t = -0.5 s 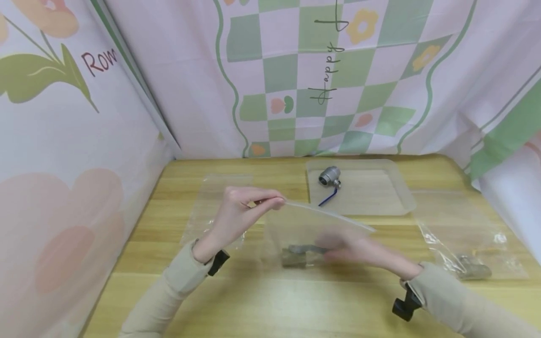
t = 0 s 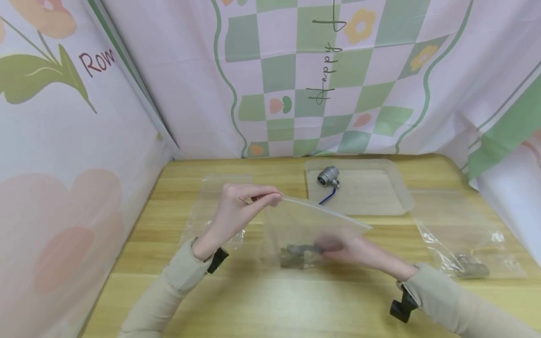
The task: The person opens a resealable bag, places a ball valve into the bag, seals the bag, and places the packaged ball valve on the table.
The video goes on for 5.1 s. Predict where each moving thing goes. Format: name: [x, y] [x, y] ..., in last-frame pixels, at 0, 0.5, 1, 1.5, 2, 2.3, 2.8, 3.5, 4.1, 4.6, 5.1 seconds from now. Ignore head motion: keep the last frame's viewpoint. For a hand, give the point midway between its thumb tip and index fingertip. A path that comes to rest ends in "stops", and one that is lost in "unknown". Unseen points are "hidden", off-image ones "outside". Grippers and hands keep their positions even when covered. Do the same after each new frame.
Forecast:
clear resealable bag containing a ball valve: [310, 237] [311, 236] [316, 244] [329, 256] [342, 264] stops
left hand: [291, 198] [289, 193] [292, 193] [304, 200] [317, 204] [323, 201] [322, 204] [315, 208] [303, 205] [266, 195] [234, 189]
right hand: [329, 252] [334, 257] [348, 273] [366, 286] [378, 291] [380, 285] [381, 230] [377, 226] [380, 217] [354, 220] [323, 229]

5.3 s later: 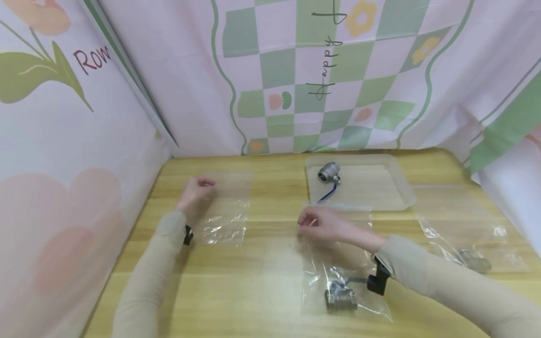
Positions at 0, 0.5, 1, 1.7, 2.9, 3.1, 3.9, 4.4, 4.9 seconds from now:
empty clear resealable bag: [221, 208] [221, 208] [219, 207] [220, 207] [220, 206] [220, 203] [239, 200] [252, 218] [262, 228]
left hand: [226, 188] [215, 182] [211, 180] [214, 183] [212, 180] [214, 176] [224, 170] [238, 179] [247, 194]
right hand: [310, 228] [280, 230] [260, 229] [252, 229] [245, 234] [249, 230] [280, 229] [294, 232] [309, 192]

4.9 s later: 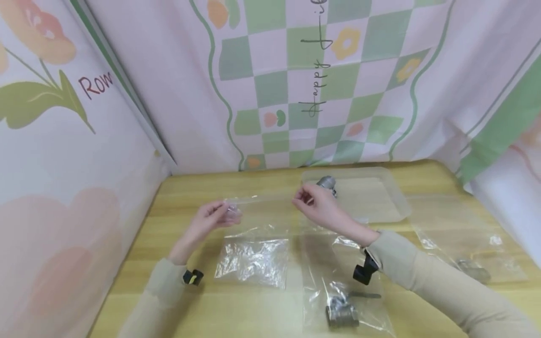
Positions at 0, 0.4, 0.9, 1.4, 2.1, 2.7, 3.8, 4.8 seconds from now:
empty clear resealable bag: [257, 239] [258, 249] [259, 254] [261, 251] [257, 251] stops
left hand: [245, 207] [251, 215] [246, 217] [260, 214] [277, 212] [278, 216] [278, 217] [278, 221]
right hand: [304, 204] [287, 207] [289, 215] [288, 210] [277, 214] [276, 215] [277, 218] [282, 215]

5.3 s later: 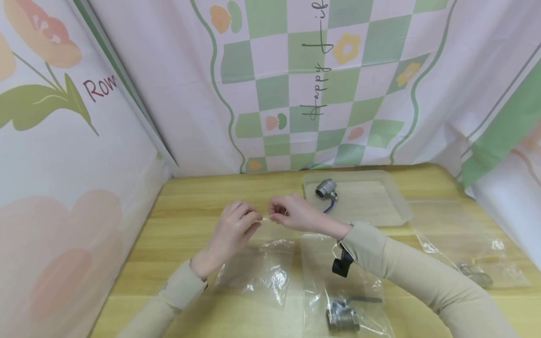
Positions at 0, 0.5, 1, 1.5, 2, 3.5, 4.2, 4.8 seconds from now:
empty clear resealable bag: [256, 257] [253, 255] [255, 257] [256, 258] [267, 253] [265, 249] stops
right hand: [282, 218] [279, 219] [278, 218] [280, 219] [282, 209] [288, 215] [291, 216] [292, 211]

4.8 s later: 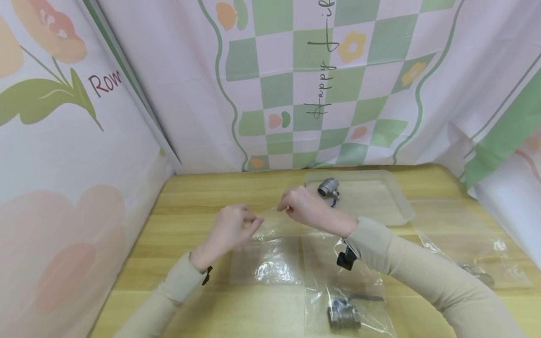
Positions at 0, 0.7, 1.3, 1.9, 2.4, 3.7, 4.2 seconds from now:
right hand: [295, 209] [296, 210] [296, 209] [298, 215] [295, 219] [352, 189] [349, 196]

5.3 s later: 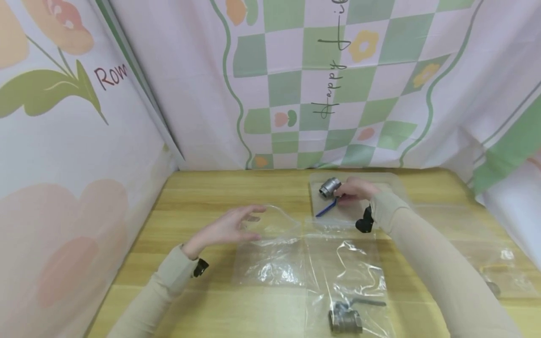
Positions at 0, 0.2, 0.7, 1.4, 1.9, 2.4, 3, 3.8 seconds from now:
steel ball valve with blue handle: [330, 191] [330, 190] [327, 188] [330, 172] [317, 167] [299, 170] [279, 197] [269, 216]
right hand: [347, 198] [346, 197] [343, 193] [349, 176] [338, 174] [322, 179] [303, 200] [294, 213]

